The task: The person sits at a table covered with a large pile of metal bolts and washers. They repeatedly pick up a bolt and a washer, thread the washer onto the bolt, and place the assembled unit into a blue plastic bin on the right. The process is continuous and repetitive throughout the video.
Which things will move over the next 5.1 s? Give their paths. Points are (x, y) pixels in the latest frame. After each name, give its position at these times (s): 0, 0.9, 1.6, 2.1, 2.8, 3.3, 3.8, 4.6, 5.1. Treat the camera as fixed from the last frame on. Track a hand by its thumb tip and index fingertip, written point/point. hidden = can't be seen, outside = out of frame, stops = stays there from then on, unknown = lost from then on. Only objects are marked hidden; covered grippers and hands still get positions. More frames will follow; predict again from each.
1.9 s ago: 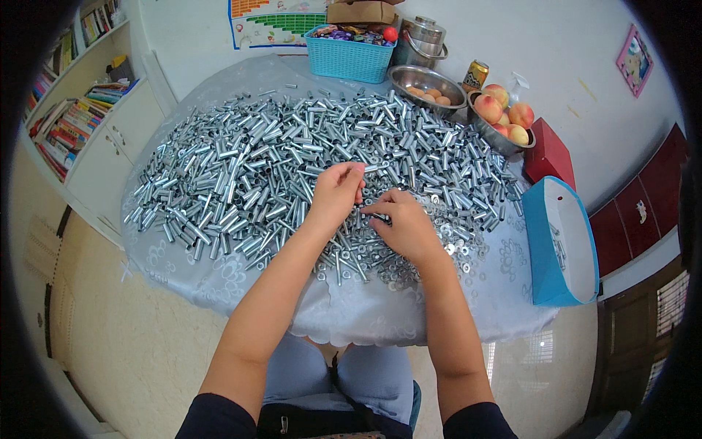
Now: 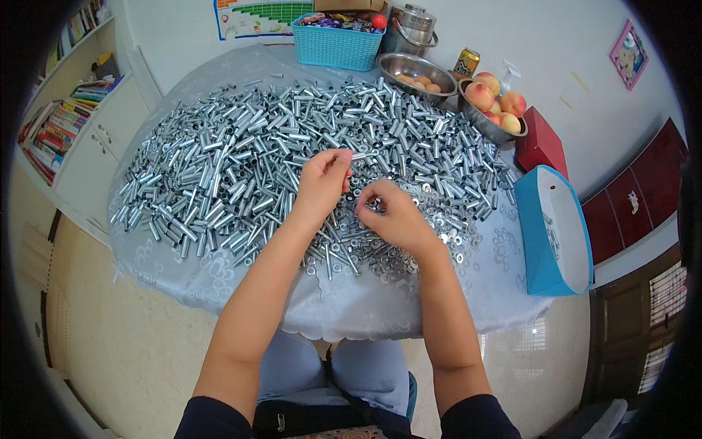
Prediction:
metal bolt with sleeve: (356, 157) (374, 172) (372, 168) (363, 158) (351, 148) (354, 149) (352, 148) (350, 149) (356, 153)
small metal washer: (361, 204) (390, 173) (384, 168) hidden hidden hidden hidden hidden hidden
small metal nut: hidden hidden hidden hidden hidden hidden hidden (362, 181) (384, 165)
left hand: (348, 155)/(354, 156) (365, 167)/(369, 172) (362, 166)/(367, 169) (354, 157)/(360, 158) (342, 146)/(348, 148) (343, 146)/(350, 149) (344, 146)/(350, 147) (342, 145)/(348, 149) (348, 151)/(353, 155)
right hand: (362, 214)/(365, 208) (396, 173)/(394, 166) (388, 176)/(386, 164) (373, 182)/(376, 153) (368, 204)/(360, 196) (372, 206)/(366, 199) (387, 193)/(383, 183) (368, 190)/(367, 183) (386, 171)/(385, 167)

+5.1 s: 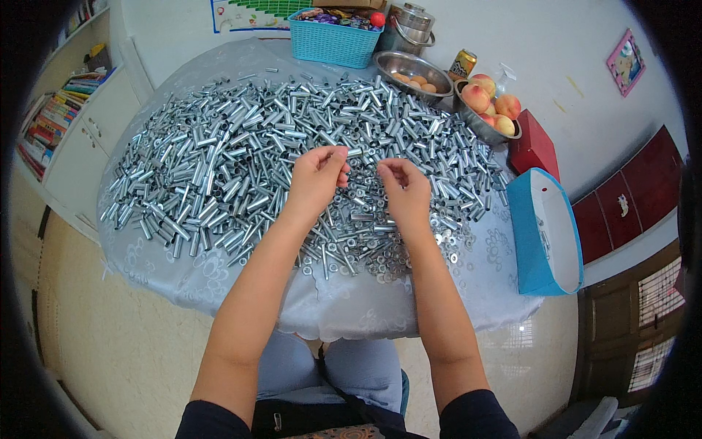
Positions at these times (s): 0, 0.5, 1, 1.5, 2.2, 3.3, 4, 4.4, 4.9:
metal bolt with sleeve: (352, 153) (362, 163) (365, 166) (364, 162) (349, 155) (368, 172) (366, 168) (366, 167) (368, 173)
left hand: (344, 150)/(349, 154) (353, 160)/(359, 164) (355, 162)/(360, 165) (354, 160)/(359, 164) (337, 150)/(346, 154) (357, 167)/(361, 179) (355, 162)/(358, 176) (355, 163)/(361, 170) (362, 169)/(367, 175)
right hand: (381, 170)/(380, 167) (388, 166)/(391, 160) (381, 170)/(383, 165) (380, 172)/(381, 162) (372, 184)/(369, 164) (381, 171)/(382, 166) stops

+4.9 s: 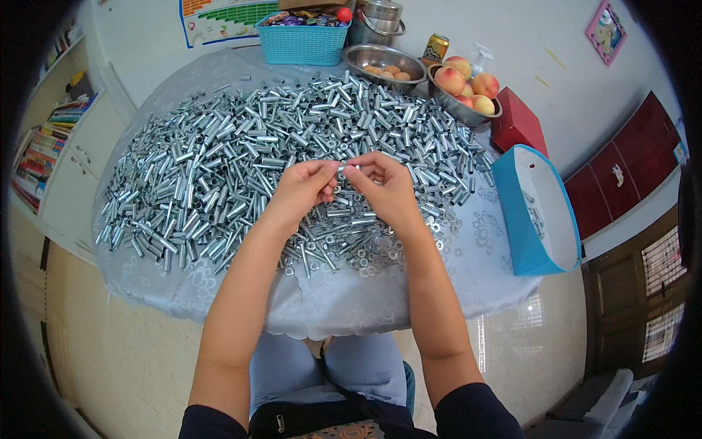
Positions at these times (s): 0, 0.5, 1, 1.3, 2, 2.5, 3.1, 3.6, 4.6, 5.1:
right hand: (349, 166)/(353, 167) (352, 167)/(354, 169) (351, 173)/(358, 174) (350, 173)/(358, 174) (354, 171)/(359, 171) (351, 173)/(356, 184) (351, 169)/(356, 170) (351, 171)/(355, 180) (352, 171)/(356, 170) (352, 168)/(352, 166)

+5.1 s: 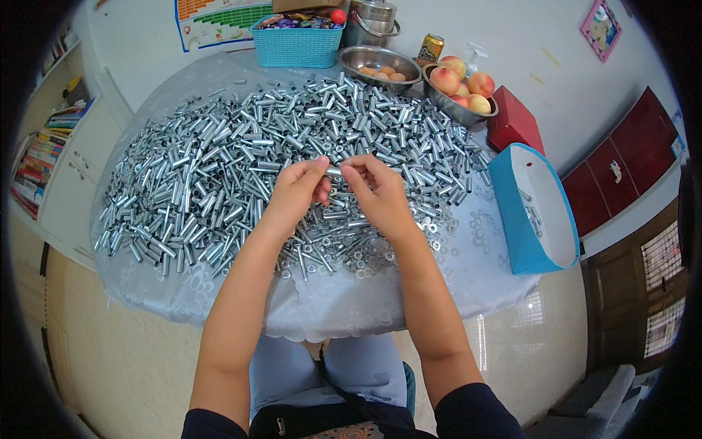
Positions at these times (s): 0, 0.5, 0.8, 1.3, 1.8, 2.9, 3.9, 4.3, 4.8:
metal bolt with sleeve: (333, 171) (340, 172) (337, 175) (448, 145) hidden hidden hidden hidden hidden
metal sleeve tube: hidden hidden hidden hidden hidden hidden (361, 182) (362, 176) (345, 183)
left hand: (322, 157)/(331, 177) (327, 163)/(336, 172) (329, 165)/(337, 173) (328, 164)/(340, 176) (331, 170)/(331, 173) (325, 177)/(322, 168) (333, 201)/(332, 190) (331, 197)/(334, 189) (332, 183)/(331, 168)
right hand: (346, 171)/(346, 169) (351, 164)/(347, 174) (341, 174)/(344, 175) (455, 151)/(444, 152) (547, 191)/(551, 191) (359, 180)/(356, 164) (357, 187)/(355, 178) (361, 181)/(362, 166) (350, 189)/(348, 174)

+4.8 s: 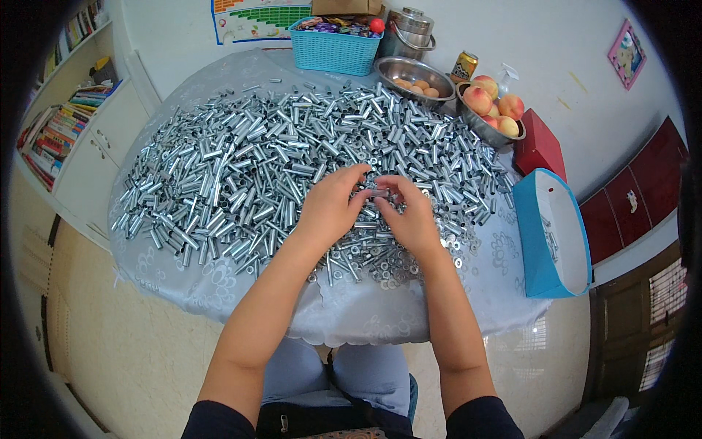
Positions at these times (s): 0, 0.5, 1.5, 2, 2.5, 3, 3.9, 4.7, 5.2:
metal sleeve tube: (378, 193) (362, 171) (356, 167) (367, 183) (376, 187) (379, 180) (377, 184) (384, 188) (382, 187)
thin metal bolt: hidden hidden (359, 212) (401, 182) (400, 183) hidden hidden hidden hidden
left hand: (365, 192)/(366, 177) (358, 180)/(358, 167) (351, 176)/(351, 166) (359, 188)/(363, 177) (369, 194)/(372, 181) (371, 190)/(371, 177) (368, 177)/(373, 180) (370, 179)/(372, 184) (367, 180)/(369, 177)
right hand: (382, 200)/(382, 185) (381, 204)/(382, 195) (366, 214)/(372, 207) (420, 169)/(415, 164) (418, 171)/(412, 168) (396, 177)/(382, 170) (385, 190)/(383, 183) (379, 195)/(379, 184) (381, 195)/(385, 181)

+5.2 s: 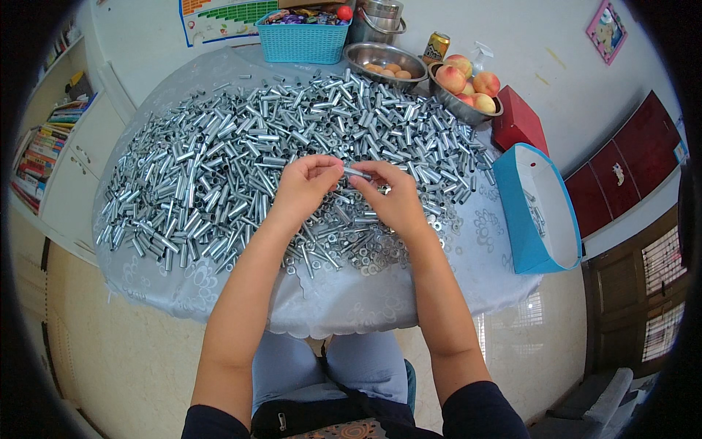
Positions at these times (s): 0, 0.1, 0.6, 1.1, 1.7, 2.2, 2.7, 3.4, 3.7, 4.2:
metal sleeve tube: (354, 172) (352, 177) hidden hidden (325, 150) (335, 156) (340, 160) (344, 159) (339, 154) (325, 155)
thin metal bolt: hidden hidden hidden hidden (364, 156) (363, 158) (345, 171) hidden hidden hidden
left hand: (339, 167)/(341, 164) (340, 168)/(342, 163) (351, 181)/(353, 159) (354, 192)/(357, 160) (310, 150)/(315, 143) (319, 154)/(323, 150) (335, 159)/(333, 152) (340, 165)/(343, 154) (335, 161)/(339, 150) (330, 158)/(329, 149)
right hand: (354, 181)/(357, 166) (349, 185)/(351, 169) (359, 172)/(355, 168) (357, 181)/(359, 174) (388, 153)/(385, 150) (384, 155)/(379, 152) (351, 174)/(344, 168) (360, 173)/(352, 165) (360, 176)/(354, 166) (369, 205)/(370, 195)

